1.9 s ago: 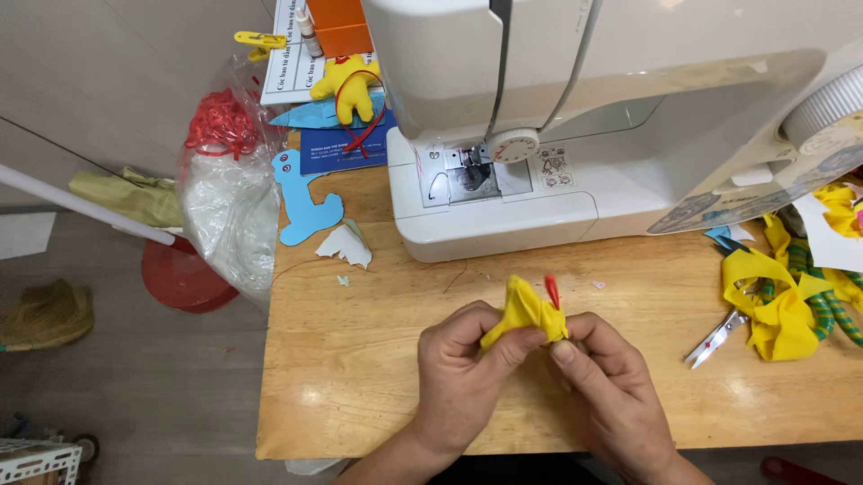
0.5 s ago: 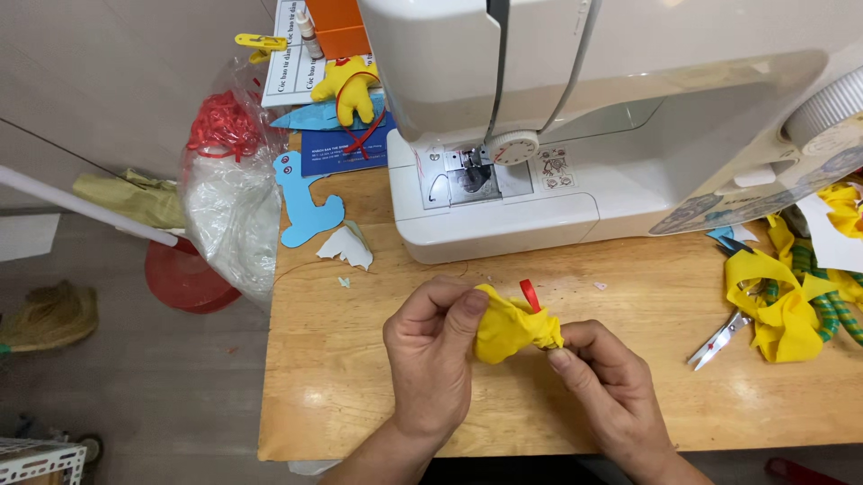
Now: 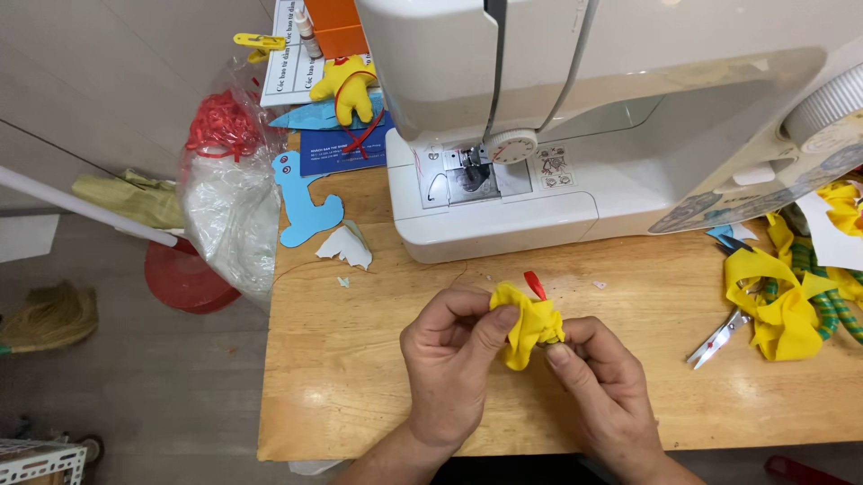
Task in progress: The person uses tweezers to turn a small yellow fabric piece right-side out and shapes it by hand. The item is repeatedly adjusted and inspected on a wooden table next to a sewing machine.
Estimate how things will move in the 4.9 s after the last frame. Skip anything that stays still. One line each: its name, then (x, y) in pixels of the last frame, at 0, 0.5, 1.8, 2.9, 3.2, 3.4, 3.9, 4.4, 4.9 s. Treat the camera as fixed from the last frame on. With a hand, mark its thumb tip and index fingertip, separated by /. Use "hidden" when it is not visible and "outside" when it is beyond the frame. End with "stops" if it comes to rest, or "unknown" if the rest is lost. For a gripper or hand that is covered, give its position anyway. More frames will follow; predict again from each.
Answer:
yellow fabric piece with red ribbon loop: (527, 323) (512, 314) (515, 320) (510, 310) (516, 334) (521, 321) (533, 304) (516, 295) (512, 311)
left hand: (513, 312)/(498, 319) (484, 295)/(472, 301) (504, 292)/(502, 296) (462, 308)/(488, 246) (508, 342)/(519, 305) (500, 321)/(493, 303) (534, 327)/(513, 341) (521, 305)/(512, 296) (503, 292)/(501, 283)

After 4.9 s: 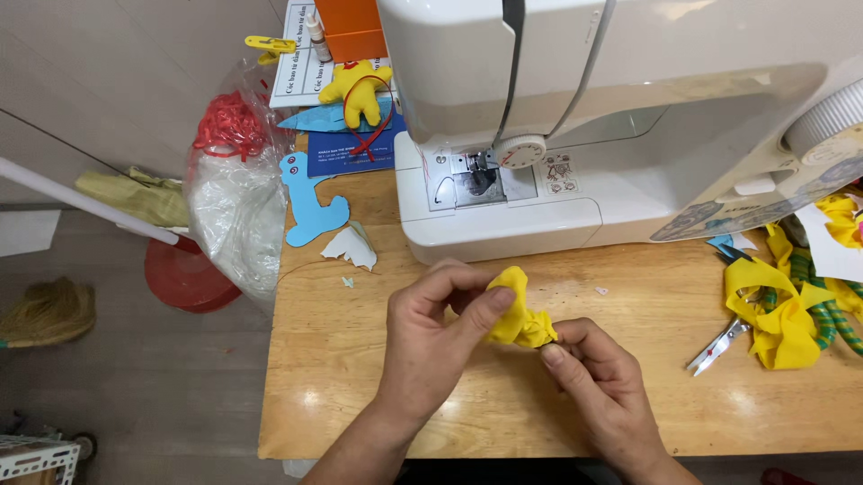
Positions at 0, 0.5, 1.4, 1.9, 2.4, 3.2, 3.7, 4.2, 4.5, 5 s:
yellow fabric piece with red ribbon loop: (516, 314) (522, 308) (526, 307) (521, 316) (516, 308) (507, 311) (493, 288) (483, 295) (458, 288) (486, 315)
black tweezers: hidden hidden hidden hidden hidden (531, 332) (531, 320) (542, 322) (549, 333) (578, 310)
left hand: (508, 295)/(507, 285) (486, 299)/(484, 307) (506, 299)/(493, 298) (504, 296)/(498, 306) (496, 291)/(491, 300) (493, 288)/(486, 275) (479, 291)/(469, 267) (457, 281)/(462, 273) (434, 264)/(438, 270) (458, 282)/(468, 281)
right hand: (553, 355)/(543, 346) (565, 342)/(554, 342) (558, 342)/(545, 336) (545, 347)/(535, 340) (538, 345)/(529, 343) (534, 342)/(527, 343) (543, 344)/(533, 342) (557, 341)/(547, 348) (576, 352)/(571, 366) (557, 359)/(578, 337)

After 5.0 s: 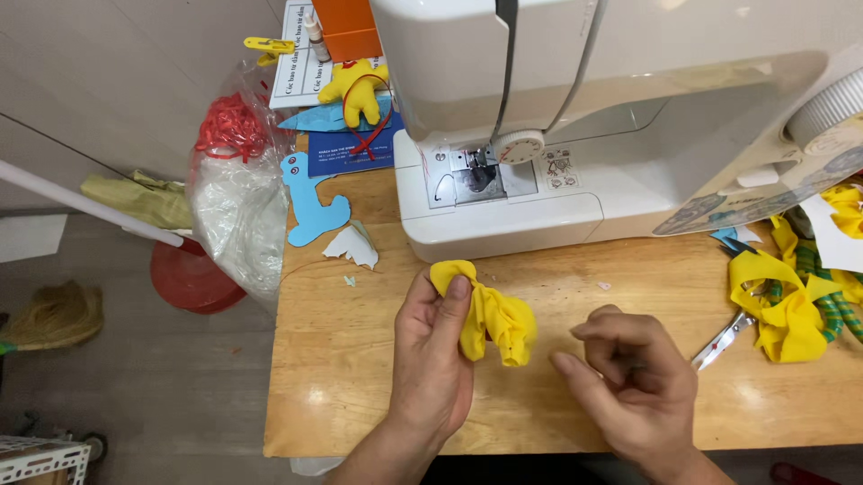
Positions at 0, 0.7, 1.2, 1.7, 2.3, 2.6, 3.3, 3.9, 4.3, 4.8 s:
yellow fabric piece with red ribbon loop: (488, 314) (512, 329) (519, 348) (532, 337) (499, 348) (505, 351) (490, 354) (471, 349) (477, 343) (468, 331)
black tweezers: (581, 308) (632, 268) (618, 284) (610, 277) (616, 286) (589, 292) (598, 281) (602, 307) (589, 346) (568, 347)
left hand: (459, 282)/(469, 280) (464, 298)/(472, 301) (481, 314)/(481, 313) (486, 372)/(506, 344) (479, 331)/(467, 328) (493, 323)/(488, 323) (496, 325)/(492, 320) (477, 322)/(477, 315) (478, 319)/(479, 315) (475, 326)/(481, 310)
right hand: (560, 357)/(581, 335) (591, 314)/(582, 305) (560, 328)/(563, 327) (566, 316)/(568, 327) (589, 348)/(550, 304) (528, 345)/(529, 320) (540, 347)/(548, 312) (628, 321)/(570, 300) (622, 367)/(600, 356) (611, 364)/(591, 350)

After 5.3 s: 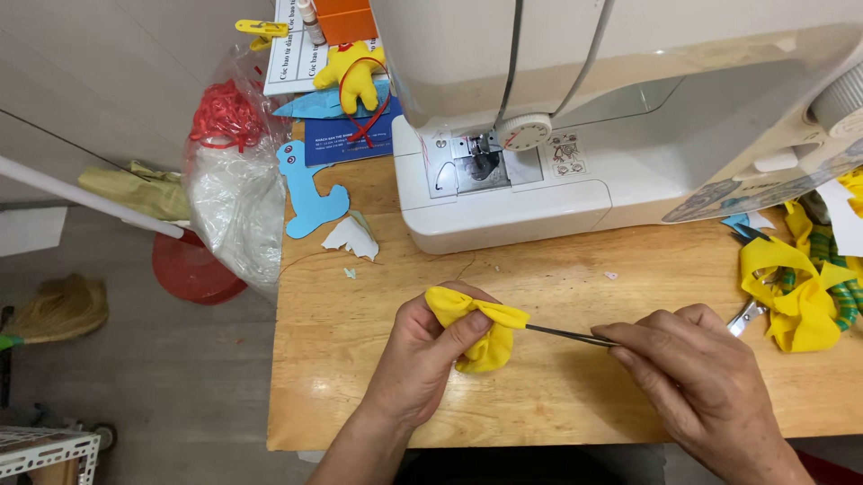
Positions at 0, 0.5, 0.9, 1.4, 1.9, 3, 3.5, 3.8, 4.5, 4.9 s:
yellow fabric piece with red ribbon loop: (483, 323) (466, 318) (462, 316) (479, 331) (491, 316) (480, 323) (487, 328) (478, 321) (481, 320) (503, 321)
black tweezers: (577, 335) (575, 332) (574, 334) (570, 347) (566, 335) (547, 344) (543, 343) (548, 338) (549, 335) (556, 339)
left hand: (483, 316)/(490, 305) (489, 315)/(493, 307) (493, 319)/(500, 317) (526, 340)/(520, 330) (505, 315)/(490, 335) (509, 313)/(489, 310) (519, 319)/(501, 324) (506, 309)/(493, 315) (509, 308)/(490, 311) (542, 320)/(520, 341)
right hand: (620, 352)/(599, 330) (622, 352)/(603, 336) (615, 351)/(597, 335) (595, 364)/(576, 344) (590, 357)/(569, 350) (571, 373)/(560, 376) (558, 371)/(549, 379) (575, 367)/(561, 371) (576, 361)/(562, 370) (573, 360)/(560, 365)

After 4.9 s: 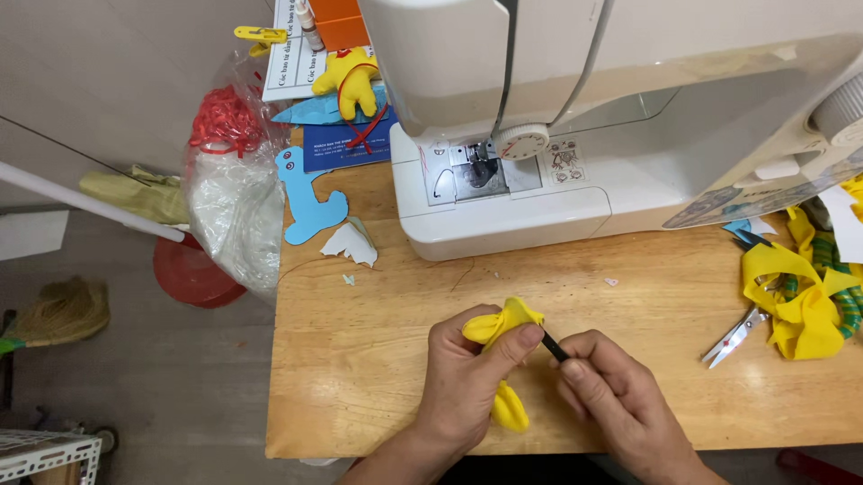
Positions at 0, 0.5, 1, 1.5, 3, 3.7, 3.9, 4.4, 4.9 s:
yellow fabric piece with red ribbon loop: (500, 330) (499, 332) (516, 341) (522, 341) (527, 333) (522, 325) (531, 332) (531, 331) (522, 320)
left hand: (540, 329)/(518, 351) (536, 330)/(519, 357) (560, 347)/(540, 364) (513, 320)/(512, 325) (508, 306)/(499, 300) (504, 295)/(498, 297) (520, 305)/(512, 306) (522, 305)/(514, 316) (503, 291)/(498, 291)
right hand: (571, 369)/(559, 374) (574, 372)/(560, 379) (576, 367)/(557, 373) (575, 363)/(561, 368) (565, 363)/(550, 356) (564, 359)/(551, 349) (560, 358)/(547, 361) (564, 355)/(549, 352) (566, 355)/(548, 348)

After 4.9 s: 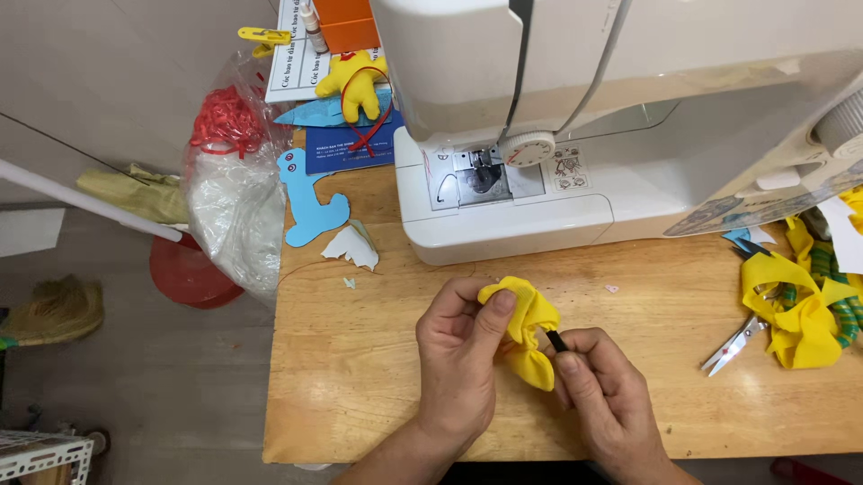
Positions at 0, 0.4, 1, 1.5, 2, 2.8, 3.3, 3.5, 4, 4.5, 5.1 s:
left hand: (507, 296)/(501, 297) (517, 297)/(510, 304) (521, 301)/(513, 303) (529, 308)/(525, 282) (527, 303)/(520, 318) (541, 310)/(532, 330) (523, 296)/(518, 289) (524, 294)/(515, 306) (521, 295)/(513, 294) (529, 291)/(532, 280) (534, 300)/(524, 321)

